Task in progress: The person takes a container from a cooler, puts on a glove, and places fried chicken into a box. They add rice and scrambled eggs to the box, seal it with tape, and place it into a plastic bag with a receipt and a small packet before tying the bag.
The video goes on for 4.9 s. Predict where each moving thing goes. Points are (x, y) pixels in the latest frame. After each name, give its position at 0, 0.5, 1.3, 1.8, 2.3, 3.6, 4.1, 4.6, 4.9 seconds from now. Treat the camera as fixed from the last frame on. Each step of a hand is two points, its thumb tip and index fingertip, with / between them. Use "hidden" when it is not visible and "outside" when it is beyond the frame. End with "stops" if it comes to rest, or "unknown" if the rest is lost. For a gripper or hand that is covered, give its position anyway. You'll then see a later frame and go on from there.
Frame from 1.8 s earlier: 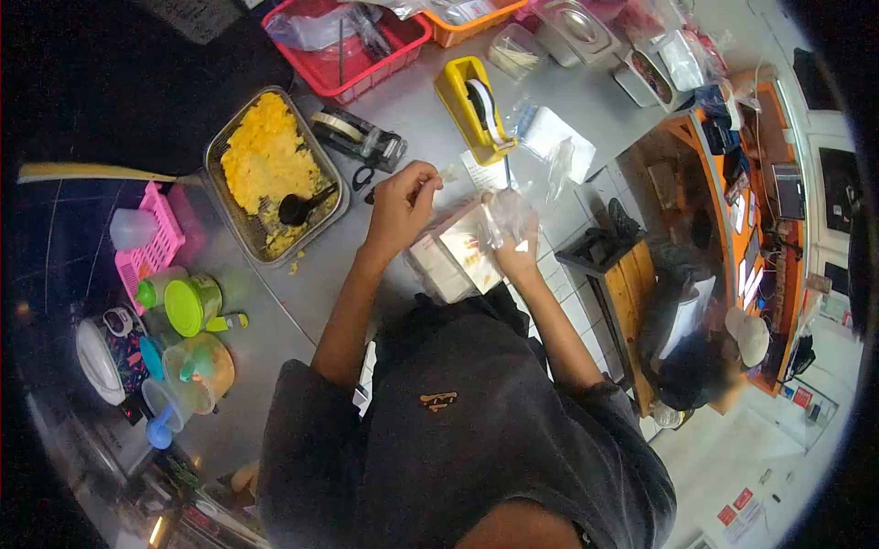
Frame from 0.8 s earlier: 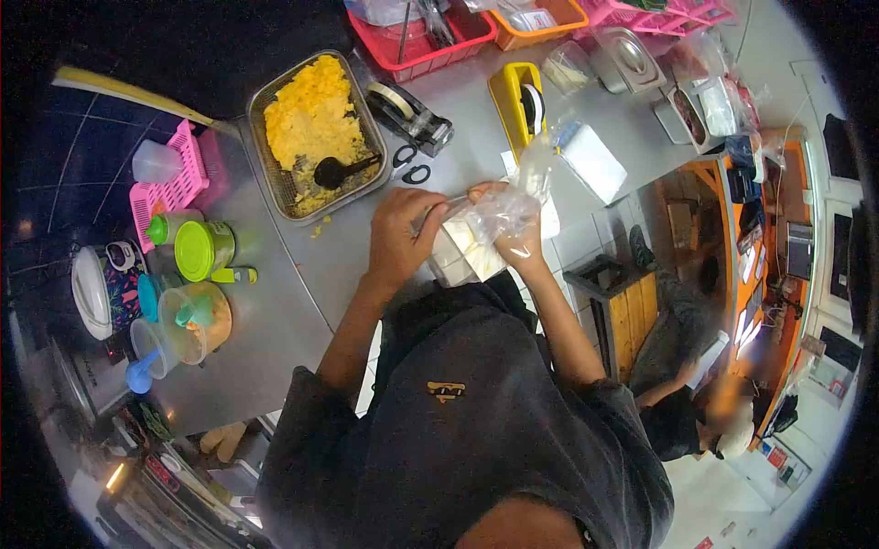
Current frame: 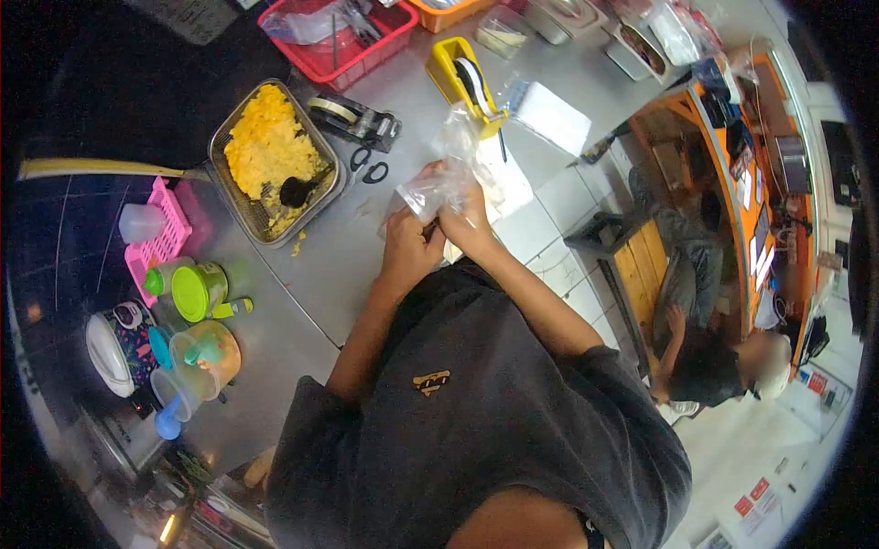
clear plastic bag with food box: (433, 206) (445, 196) (445, 191) (444, 189) (439, 189) (364, 235) stops
white paper receipt: (511, 189) (511, 189) (511, 189) (511, 189) (511, 189) (509, 190) (504, 164) (501, 201) (506, 198)
thin dark pen: (501, 145) (501, 145) (501, 145) (501, 145) (501, 145) (501, 145) (501, 145) (501, 145) (491, 110)
left hand: (446, 213)/(442, 210) (446, 208)/(445, 204) (456, 212)/(451, 214) (462, 213)/(457, 212) (452, 214)/(454, 210) (328, 207)/(326, 208) (495, 184)/(505, 192) (484, 180)/(491, 179) (492, 182)/(494, 184)
right hand: (441, 188)/(428, 177) (461, 206)/(467, 201) (472, 199)/(465, 194) (472, 204)/(469, 203) (476, 212)/(478, 211) (519, 185)/(529, 190) (528, 158)/(528, 172) (507, 136)/(515, 148) (492, 123)/(500, 129)

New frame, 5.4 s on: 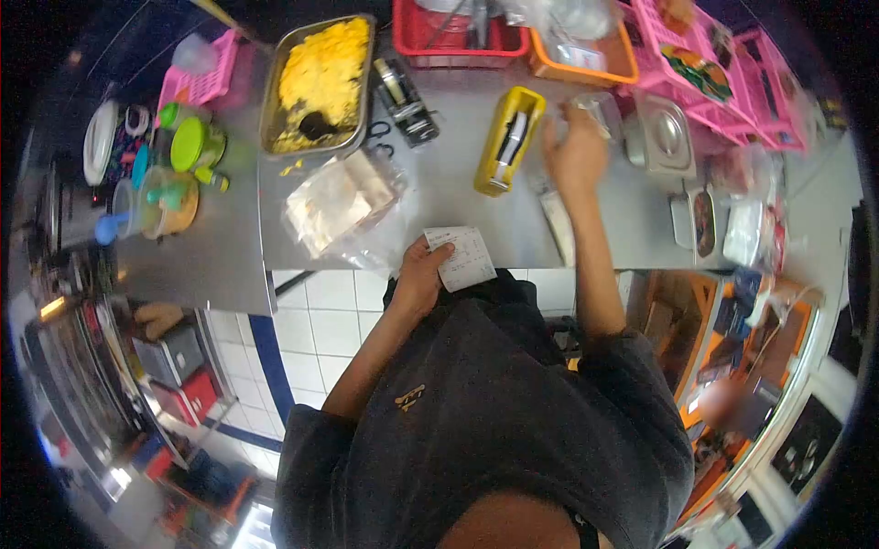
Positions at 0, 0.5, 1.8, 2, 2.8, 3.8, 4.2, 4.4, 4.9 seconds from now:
white paper receipt: (461, 257) (446, 246) (417, 217) (420, 214) (421, 215) (423, 215) (418, 226) (417, 227) (421, 252)
black tape dispenser: (405, 100) (406, 106) (419, 142) stops
thin dark pen: (557, 154) (587, 133) stops
left hand: (451, 241)/(456, 230) (442, 238)/(442, 218) (424, 202)/(425, 192) (424, 193)/(422, 182) (411, 199)/(428, 185) (428, 202)/(430, 191) (434, 213)/(430, 202) (434, 214)/(430, 204) (447, 240)/(440, 232)
right hand: (546, 115)/(560, 104) (399, 145)/(430, 130) (423, 151)/(434, 148) (420, 156)/(431, 155) (451, 244)/(450, 251) (450, 246)/(456, 259) (440, 188)/(450, 192) (439, 174)/(429, 192) (429, 190)/(426, 192)

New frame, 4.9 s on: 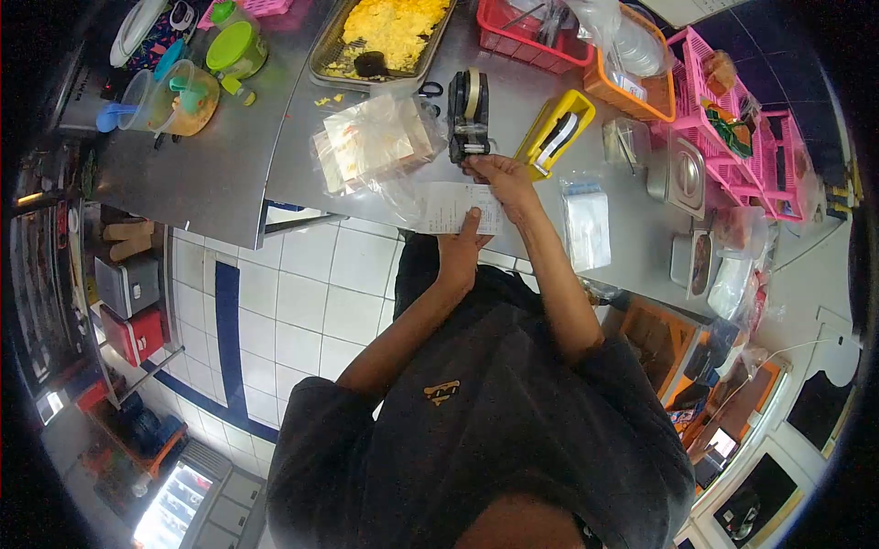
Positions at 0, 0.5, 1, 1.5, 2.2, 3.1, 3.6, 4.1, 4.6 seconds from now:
clear plastic bag with food box: (376, 143) (376, 143) (376, 139) (406, 132) (380, 133) (363, 127) (348, 101) stops
white paper receipt: (455, 209) (449, 211) (318, 206) (339, 133) (352, 143) (341, 139) (321, 117) (330, 131) (333, 127)
left hand: (479, 208)/(468, 201) (457, 210)/(459, 213) (315, 222)/(323, 216) (332, 148)/(343, 136) (340, 163)/(349, 129) (334, 167)/(319, 133) (322, 171)/(336, 171) (349, 186)/(359, 200) (363, 180)/(375, 177)
right hand: (471, 155)/(465, 159) (477, 162)/(471, 165) (374, 199)/(372, 195) (397, 142)/(409, 128) (418, 138)/(428, 133) (410, 133)/(410, 141) (499, 286)/(499, 285) (497, 367)/(492, 369) (493, 368)/(488, 368)

